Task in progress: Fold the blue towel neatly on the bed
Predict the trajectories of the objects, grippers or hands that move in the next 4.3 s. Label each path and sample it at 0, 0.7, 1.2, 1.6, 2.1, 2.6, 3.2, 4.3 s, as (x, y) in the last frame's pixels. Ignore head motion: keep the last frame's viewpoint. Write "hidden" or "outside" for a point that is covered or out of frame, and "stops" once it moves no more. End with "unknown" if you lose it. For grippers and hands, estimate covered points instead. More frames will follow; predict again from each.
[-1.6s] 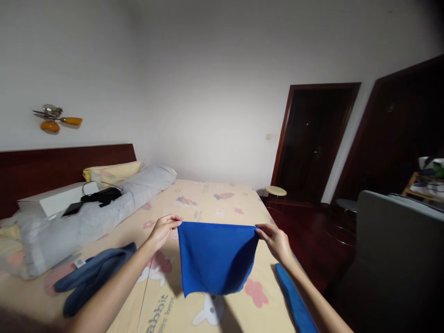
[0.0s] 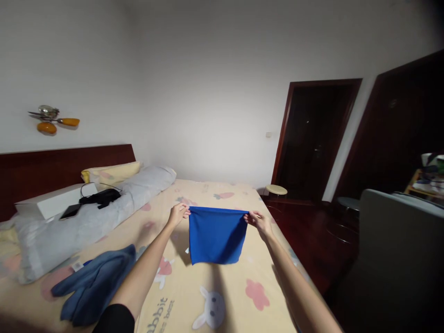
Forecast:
bright blue towel: (216, 236) (219, 279) (219, 297) (219, 302) (218, 305) (219, 307) (220, 298) (219, 283)

